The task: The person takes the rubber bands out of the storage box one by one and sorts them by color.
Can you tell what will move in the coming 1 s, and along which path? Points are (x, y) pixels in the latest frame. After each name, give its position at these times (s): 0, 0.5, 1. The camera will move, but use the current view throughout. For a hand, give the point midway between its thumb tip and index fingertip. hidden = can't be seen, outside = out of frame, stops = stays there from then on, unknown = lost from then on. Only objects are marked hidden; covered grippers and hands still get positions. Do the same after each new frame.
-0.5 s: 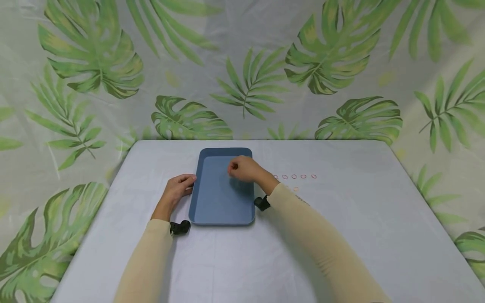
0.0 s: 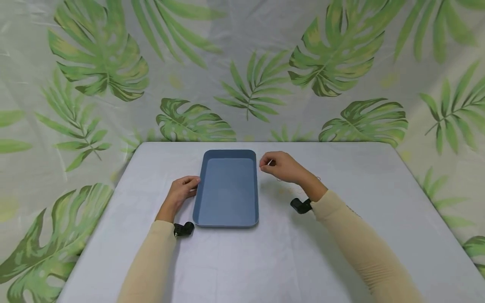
small orange rubber band: (262, 171) (306, 182) (310, 191)
right hand: (264, 168) (308, 179) (314, 187)

